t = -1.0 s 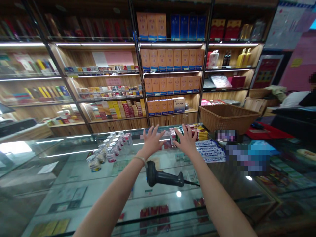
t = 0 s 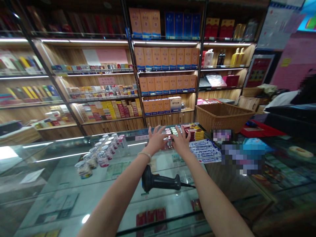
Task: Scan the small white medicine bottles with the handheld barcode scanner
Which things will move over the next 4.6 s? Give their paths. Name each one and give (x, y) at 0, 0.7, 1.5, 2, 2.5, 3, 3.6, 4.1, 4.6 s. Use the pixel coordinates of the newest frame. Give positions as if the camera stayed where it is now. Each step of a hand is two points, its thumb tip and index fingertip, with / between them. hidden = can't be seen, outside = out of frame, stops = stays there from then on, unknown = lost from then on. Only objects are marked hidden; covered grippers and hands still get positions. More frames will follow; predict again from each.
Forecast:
small white and pink medicine container: (169, 142) (167, 141) (152, 152) (152, 152) (152, 150) (150, 149) stops
left hand: (167, 140)/(168, 138) (164, 142)/(165, 141) (149, 152)/(150, 151) (150, 158)/(150, 157) (148, 158)/(148, 156) (143, 154)/(143, 152) (144, 155)/(143, 147) stops
right hand: (173, 142)/(171, 137) (170, 142)/(169, 140) (154, 151)/(154, 150) (154, 151)/(154, 151) (156, 148)/(156, 148) (157, 148)/(156, 144) (155, 148)/(157, 149) (155, 152)/(155, 143) (157, 150)/(156, 145)

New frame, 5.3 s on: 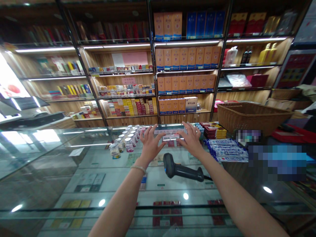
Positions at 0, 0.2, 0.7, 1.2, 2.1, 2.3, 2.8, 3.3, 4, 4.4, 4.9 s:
black handheld barcode scanner: (179, 170) (179, 170) (179, 170) (179, 170) (181, 157) (181, 158) (181, 158) (181, 155) (180, 161) (180, 164) (182, 169)
right hand: (178, 138)/(177, 134) (177, 139)/(176, 136) (176, 139)/(176, 130) (173, 185)/(175, 154) (185, 166)/(180, 157) (183, 168)/(180, 158) (183, 168)/(180, 153) (184, 163)/(181, 152) (180, 167)/(180, 159) (177, 172)/(178, 162) (178, 158)/(178, 140)

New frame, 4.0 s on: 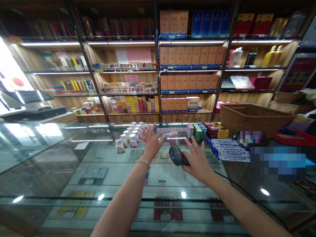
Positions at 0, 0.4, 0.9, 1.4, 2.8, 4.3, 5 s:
black handheld barcode scanner: (182, 158) (181, 162) (181, 167) stops
small white and pink medicine container: (170, 134) (170, 134) (171, 135) (174, 136) (174, 137) (146, 136) (145, 138)
left hand: (164, 138)/(164, 135) (164, 138)/(164, 135) (165, 138)/(165, 135) (168, 139)/(168, 136) (172, 139)/(172, 138) (144, 139)/(145, 140) (141, 140)/(142, 139)
right hand: (183, 164)/(182, 156) (179, 168)/(180, 159) (181, 155)/(181, 138) (179, 138)/(179, 134) (177, 138)/(178, 135) (148, 139)/(148, 138) (147, 141)/(148, 132)

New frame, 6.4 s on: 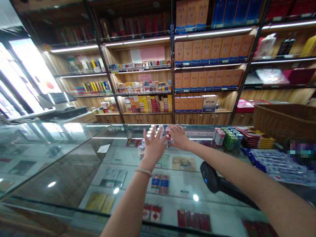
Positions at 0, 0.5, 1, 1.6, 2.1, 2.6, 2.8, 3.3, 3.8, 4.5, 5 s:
left hand: (165, 144)/(167, 138) (166, 143)/(168, 136) (166, 142)/(166, 134) (166, 142)/(166, 135) (167, 142)/(166, 133) (171, 140)/(170, 131) (175, 140)/(174, 130) (188, 138)/(187, 129) (206, 133)/(204, 124) (213, 137)/(214, 128) (214, 138)/(215, 129)
right hand: (170, 142)/(168, 133) (170, 141)/(168, 133) (169, 139)/(167, 132) (169, 139)/(167, 131) (171, 142)/(168, 128) (181, 140)/(178, 129) unknown

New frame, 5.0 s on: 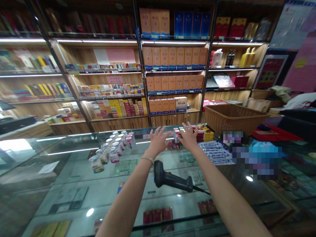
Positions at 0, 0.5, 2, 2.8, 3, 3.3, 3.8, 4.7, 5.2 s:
black handheld barcode scanner: (171, 179) (171, 179) (171, 179) (171, 179) (171, 179) (171, 179) (171, 179) (168, 176) (169, 160)
small white and pink medicine container: (177, 137) (172, 141) (159, 145) (159, 147) (159, 146) (159, 144) (158, 146) (158, 144) (154, 144)
left hand: (170, 141)/(171, 133) (166, 142)/(166, 133) (153, 150)/(152, 147) (152, 146)/(152, 148) (151, 145)/(152, 146) (154, 152)/(151, 141) (151, 150)/(151, 147) (151, 151)/(150, 147) (148, 150)/(146, 147)
right hand: (179, 136)/(179, 133) (172, 138)/(174, 138) (167, 145)/(168, 143) (168, 148)/(165, 141) (168, 147)/(165, 142) (167, 147)/(166, 142) (166, 146)/(165, 144) (162, 186)/(168, 170) (169, 168)/(168, 160)

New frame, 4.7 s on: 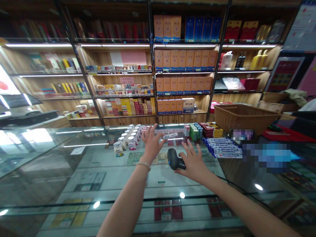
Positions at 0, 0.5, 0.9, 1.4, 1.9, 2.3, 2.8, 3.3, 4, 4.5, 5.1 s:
black handheld barcode scanner: (180, 163) (180, 149) (184, 148) (182, 150) (184, 148) (183, 150) (181, 155) (181, 159) (184, 161) stops
left hand: (164, 140)/(163, 137) (161, 139)/(160, 137) (161, 139)/(160, 138) (160, 139)/(159, 138) (161, 139)/(160, 137) (161, 139)/(160, 137) (162, 139)/(160, 137) (162, 139)/(161, 136) (164, 138)/(162, 136) (169, 139)/(167, 139) (171, 139)/(170, 136)
right hand: (175, 170)/(179, 158) (181, 156)/(180, 149) (183, 157)/(179, 148) (183, 161)/(180, 151) (184, 156)/(182, 149) (185, 156)/(183, 149) (182, 162)/(183, 155) (180, 168)/(180, 156) (176, 136)/(176, 128) (179, 132)/(178, 131) (177, 136)/(176, 134)

